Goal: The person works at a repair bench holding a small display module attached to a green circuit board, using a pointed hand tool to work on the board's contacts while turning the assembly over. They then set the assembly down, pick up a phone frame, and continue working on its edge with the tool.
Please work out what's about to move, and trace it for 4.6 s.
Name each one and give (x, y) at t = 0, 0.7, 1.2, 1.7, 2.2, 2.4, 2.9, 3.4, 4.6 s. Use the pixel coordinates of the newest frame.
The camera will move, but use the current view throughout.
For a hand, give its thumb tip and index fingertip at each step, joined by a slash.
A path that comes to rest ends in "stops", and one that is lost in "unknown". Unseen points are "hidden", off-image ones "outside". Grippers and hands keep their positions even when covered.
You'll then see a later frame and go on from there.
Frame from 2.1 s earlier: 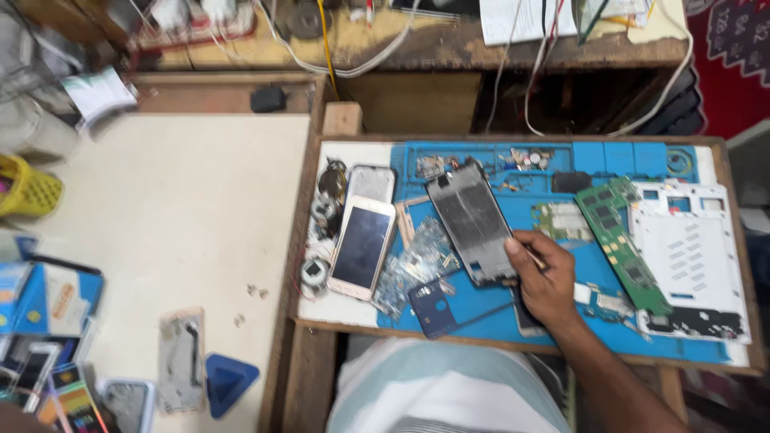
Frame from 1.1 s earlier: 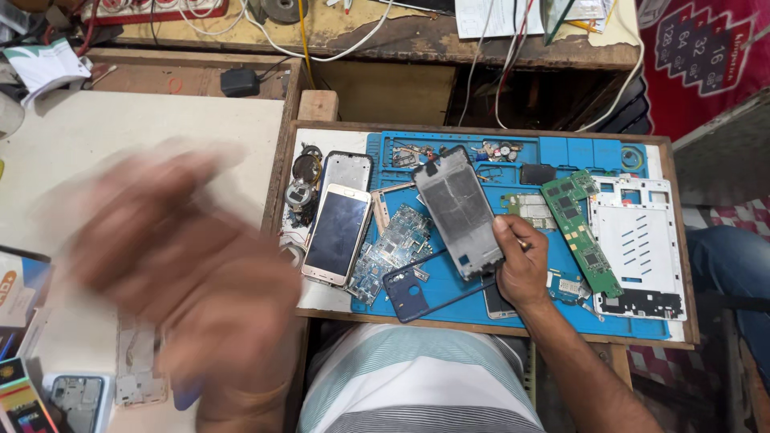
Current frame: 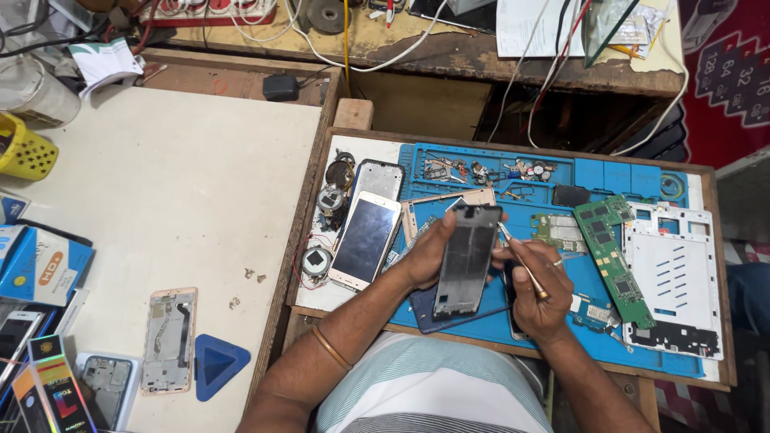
black and grey phone frame: (467, 261) (445, 223) (432, 218) (432, 217) (432, 216) (435, 217) (440, 218) (442, 218) (455, 233)
thin pointed hand tool: (523, 262) (503, 271) (505, 278) (496, 285) (504, 276) (503, 278) (491, 281) (477, 280) (471, 218)
left hand: (443, 216)/(501, 217) (405, 189)/(461, 175) (381, 183)/(447, 169) (379, 185)/(447, 170) (380, 186)/(448, 170) (382, 186)/(450, 172) (391, 184)/(461, 183) (393, 179)/(463, 182) (415, 184)/(480, 192)
right hand: (515, 265)/(512, 239) (488, 265)/(484, 254) (490, 270)/(483, 266) (479, 279)/(475, 280) (488, 266)/(485, 262) (486, 268)/(483, 266) (475, 276)/(472, 276) (461, 279)/(451, 276) (453, 217)/(445, 201)

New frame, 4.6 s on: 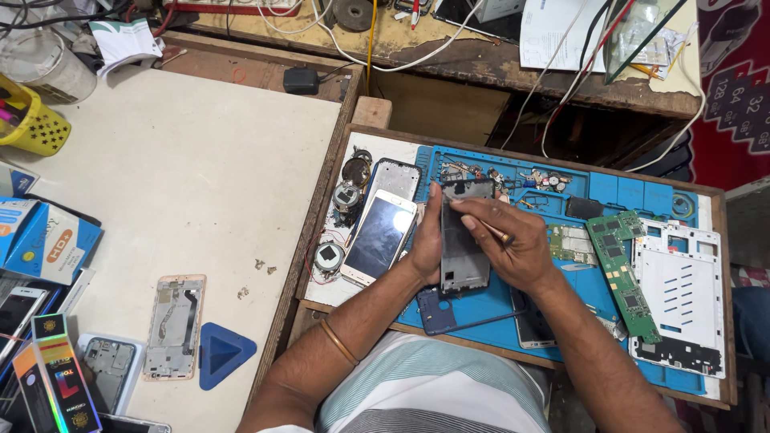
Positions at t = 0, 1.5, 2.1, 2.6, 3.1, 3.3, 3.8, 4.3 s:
black and grey phone frame: (464, 238) (462, 229) (452, 218) (453, 219) (452, 220) (451, 220) (459, 222) (464, 227)
thin pointed hand tool: (484, 224) (505, 224) (507, 268) (498, 278) (488, 285) (484, 285) (467, 274) (472, 266)
left hand: (429, 186)/(491, 199) (423, 191)/(483, 196) (408, 183)/(474, 190) (408, 184)/(475, 195) (408, 185)/(475, 195) (408, 184)/(476, 197) (415, 182)/(485, 184) (423, 183)/(494, 192)
right hand: (466, 221)/(459, 205) (488, 212)/(487, 197) (488, 256)/(489, 249) (481, 269)/(485, 267) (471, 276)/(478, 275) (466, 278)/(472, 277) (454, 276)/(452, 276) (455, 269)/(451, 269)

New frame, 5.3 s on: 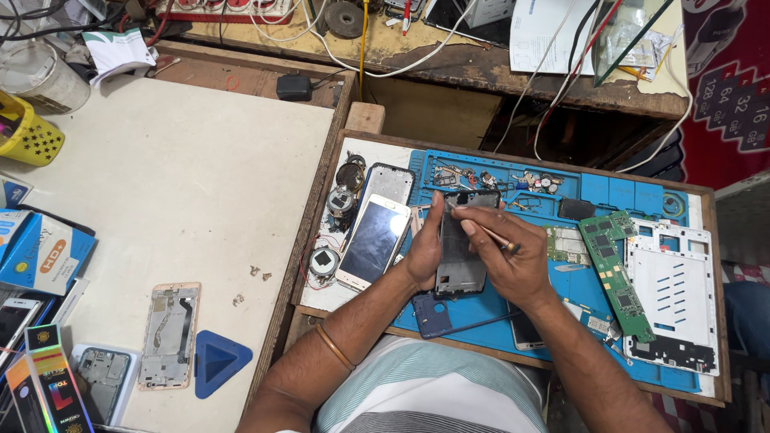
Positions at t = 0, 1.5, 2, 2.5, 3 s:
black and grey phone frame: (463, 244) (463, 238) (460, 234) (451, 227) (452, 227)
thin pointed hand tool: (486, 230) (512, 241) (505, 262) (497, 289) (490, 291)
left hand: (434, 193)/(489, 218) (429, 192)/(493, 211) (427, 189)/(486, 203) (411, 189)/(475, 188) (409, 188)/(475, 188)
right hand: (466, 227)/(459, 211) (495, 226)/(496, 211) (490, 251)/(491, 237) (477, 278)/(478, 268) (471, 284)/(471, 273)

